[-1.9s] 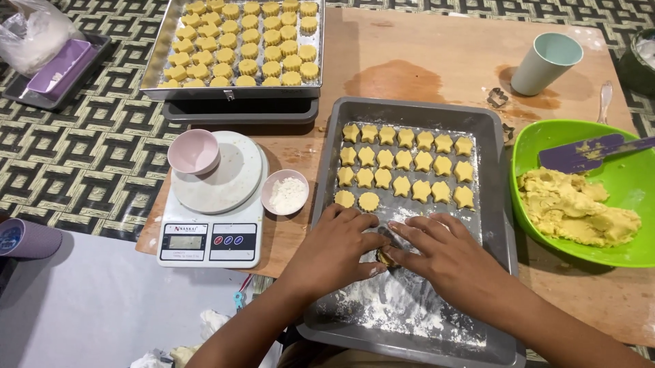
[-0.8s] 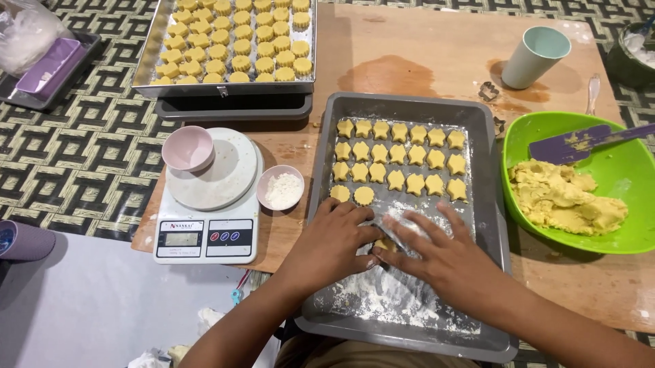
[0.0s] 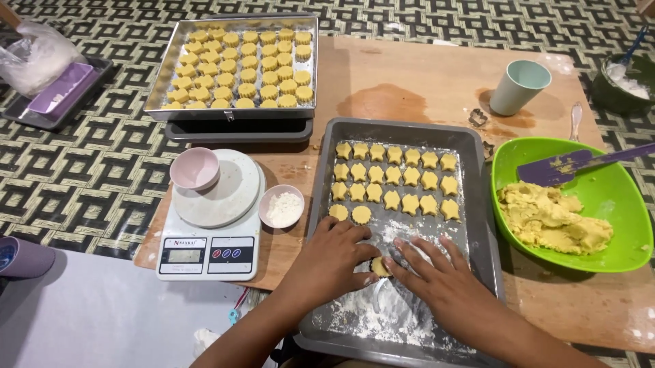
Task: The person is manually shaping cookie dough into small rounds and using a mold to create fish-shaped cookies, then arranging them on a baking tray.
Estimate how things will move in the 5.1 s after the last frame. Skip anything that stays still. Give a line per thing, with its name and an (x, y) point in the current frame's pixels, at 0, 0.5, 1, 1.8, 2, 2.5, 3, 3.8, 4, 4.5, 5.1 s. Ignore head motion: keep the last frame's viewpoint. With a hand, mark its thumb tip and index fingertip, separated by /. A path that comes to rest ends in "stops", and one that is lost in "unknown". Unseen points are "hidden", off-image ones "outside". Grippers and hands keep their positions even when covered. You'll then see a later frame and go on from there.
left hand: (372, 277)/(373, 255) (373, 279)/(373, 254) (373, 279)/(374, 255) (377, 281)/(373, 258) (378, 280)/(374, 258) (375, 277)/(368, 256) (377, 276)/(372, 252) (374, 276)/(375, 244) (375, 287)/(378, 238) (394, 301)/(378, 224) (400, 289)/(378, 226)
right hand: (434, 292)/(388, 259) (435, 295)/(389, 259) (441, 300)/(390, 261) (436, 292)/(388, 257) (434, 292)/(389, 257) (428, 290)/(386, 256) (429, 290)/(389, 256) (402, 297)/(381, 257) (389, 297)/(374, 265) (387, 299)/(381, 286) (414, 310)/(399, 295)

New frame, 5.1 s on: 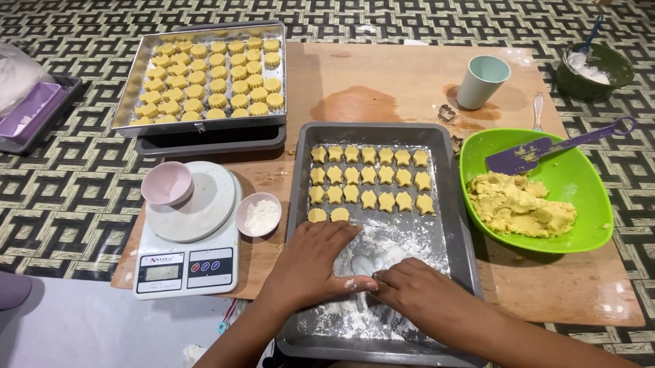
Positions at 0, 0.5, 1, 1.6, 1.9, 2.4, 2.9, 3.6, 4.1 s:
round fluted cookie cutter with dough: hidden hidden hidden hidden hidden (360, 228) (353, 242) (354, 245) (359, 251)
left hand: (376, 288)/(355, 227) (365, 275)/(352, 230) (363, 277)/(351, 231) (362, 271)/(351, 233) (358, 273)/(351, 237) (354, 266)/(348, 214) (357, 269)/(354, 220) (360, 272)/(360, 227) (363, 276)/(361, 232)
right hand: (393, 308)/(378, 293) (360, 265)/(358, 256) (365, 264)/(366, 260) (366, 258)/(365, 246) (367, 260)/(366, 253) (368, 226)/(359, 202) (363, 229)/(349, 207) (358, 235)/(344, 209) (354, 238)/(341, 211)

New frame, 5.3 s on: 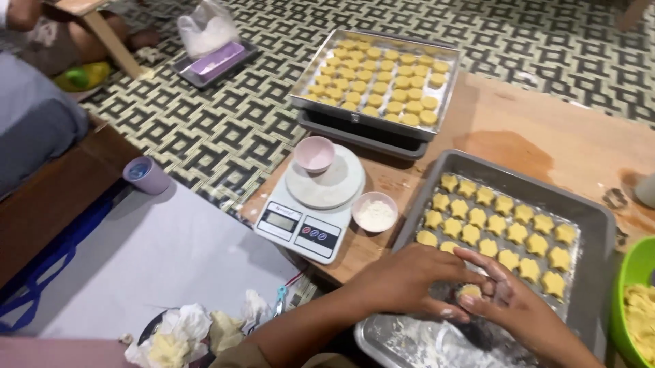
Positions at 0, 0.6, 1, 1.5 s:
round fluted cookie cutter with dough: (470, 293) (466, 290) (467, 290) (457, 280)
left hand: (459, 325)/(478, 284) (455, 311)/(466, 283) (448, 299)/(480, 280) (438, 292)/(476, 269)
right hand: (465, 301)/(455, 254) (475, 277)/(460, 247) (491, 263)/(460, 254) (477, 270)/(449, 250)

